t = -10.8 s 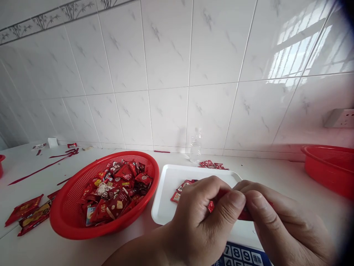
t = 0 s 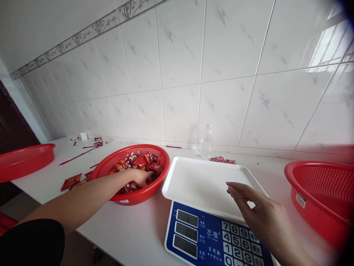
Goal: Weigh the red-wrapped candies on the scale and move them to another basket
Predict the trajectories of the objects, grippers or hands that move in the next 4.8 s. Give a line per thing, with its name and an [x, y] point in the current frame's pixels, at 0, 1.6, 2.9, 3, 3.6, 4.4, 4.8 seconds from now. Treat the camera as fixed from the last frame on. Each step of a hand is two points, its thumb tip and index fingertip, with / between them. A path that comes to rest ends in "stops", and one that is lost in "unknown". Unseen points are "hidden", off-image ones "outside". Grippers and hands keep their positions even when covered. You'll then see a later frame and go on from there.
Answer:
maroon packet with white lettering: hidden hidden hidden hidden hidden [175, 164] [194, 192]
bright red patterned packet: hidden hidden hidden hidden hidden [176, 148] [193, 166]
dark red packet with white label: hidden hidden hidden hidden hidden [167, 151] [187, 180]

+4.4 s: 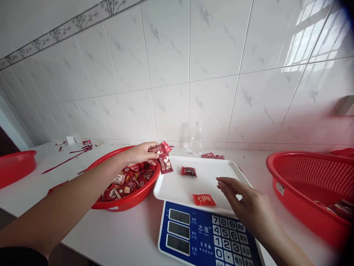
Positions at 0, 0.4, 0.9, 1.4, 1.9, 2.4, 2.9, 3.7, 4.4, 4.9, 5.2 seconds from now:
dark candy with red wrapper ends: [189, 171] [189, 171] [189, 171] [190, 172] [195, 173] [202, 177] [210, 182] stops
orange-red packet with gold lettering: [204, 199] [204, 199] [203, 199] [201, 199] [203, 198] [208, 194] [207, 193] [206, 193] [211, 197] stops
maroon packet with white lettering: [165, 163] [186, 189] [186, 191] [188, 193] [190, 193] [193, 195] [200, 195] [191, 190] stops
bright red patterned packet: [165, 148] [183, 164] [180, 162] [182, 165] [185, 167] [192, 169] [202, 174] [199, 171] stops
dark red packet with white label: [157, 151] [178, 179] [180, 179] hidden hidden hidden hidden [188, 178] [185, 176] stops
left hand: [162, 158]/[165, 151] [182, 192]/[187, 166] [190, 188]/[184, 166] [193, 191]/[186, 169] [198, 194]/[191, 174] [202, 197]/[197, 177] [209, 203]/[209, 181] [190, 180]/[189, 169] [188, 178]/[186, 163] [144, 168]/[143, 168] [151, 177]/[153, 175]
right hand: [220, 183]/[216, 184] [221, 183]/[216, 183] [212, 196]/[205, 196] [207, 204]/[202, 207] [210, 200]/[204, 204] [214, 193]/[214, 199] [210, 194]/[204, 186] [212, 194]/[208, 195] [215, 188]/[210, 187] [214, 189]/[210, 186] [213, 190]/[209, 186]

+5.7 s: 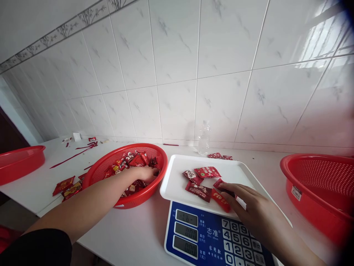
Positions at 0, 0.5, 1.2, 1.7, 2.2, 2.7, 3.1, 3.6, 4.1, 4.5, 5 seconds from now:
orange-red packet with gold lettering: [220, 199] [220, 199] [220, 199] [220, 199] [220, 199] [220, 199] [220, 199] [220, 199] [221, 198] [216, 196] [211, 199]
maroon packet with white lettering: [199, 191] [199, 191] [199, 191] [199, 191] [199, 191] [199, 191] [199, 191] [199, 191] [203, 192] [205, 195] [202, 199]
small red packet with yellow print: hidden hidden hidden hidden [197, 176] [218, 181] stops
maroon packet with nougat picture: hidden hidden hidden [153, 157] [186, 171] [187, 174] [178, 179] [183, 179] [187, 178] hidden hidden
right hand: [223, 191]/[217, 187] [223, 191]/[218, 187] [224, 192]/[218, 188] [224, 192]/[218, 188] [225, 190]/[219, 188] [226, 190]/[218, 188] [225, 191]/[218, 188] [226, 191]/[219, 191] [228, 191]/[219, 192] [222, 196]/[215, 197] [221, 199]/[213, 199]

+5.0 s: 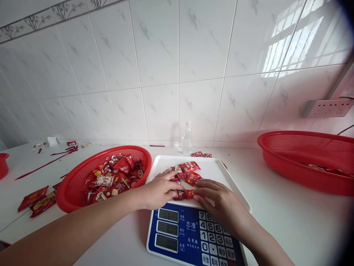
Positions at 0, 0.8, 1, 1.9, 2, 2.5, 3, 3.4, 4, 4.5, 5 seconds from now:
maroon packet with white lettering: [179, 195] [177, 190] [178, 190] stops
maroon packet with nougat picture: hidden hidden hidden [166, 176] [164, 175] [162, 175] [185, 194] [186, 201] [163, 177] [168, 179] [173, 184]
left hand: [176, 193]/[188, 192] [172, 188]/[182, 185] [174, 189]/[184, 185] [164, 182]/[173, 173] [160, 182]/[169, 171] [158, 181]/[166, 168] [178, 202]/[189, 181] [187, 205]/[191, 198] [165, 179]/[166, 177] [170, 181]/[171, 176] [181, 187]/[182, 180]
right hand: [197, 194]/[191, 195] [201, 189]/[196, 185] [200, 190]/[196, 187] [195, 195]/[191, 195] [196, 194]/[191, 194] [205, 184]/[205, 192] [197, 192]/[196, 189] [197, 202]/[199, 208] [204, 190]/[201, 197] [206, 188]/[205, 196] [204, 183]/[202, 187]

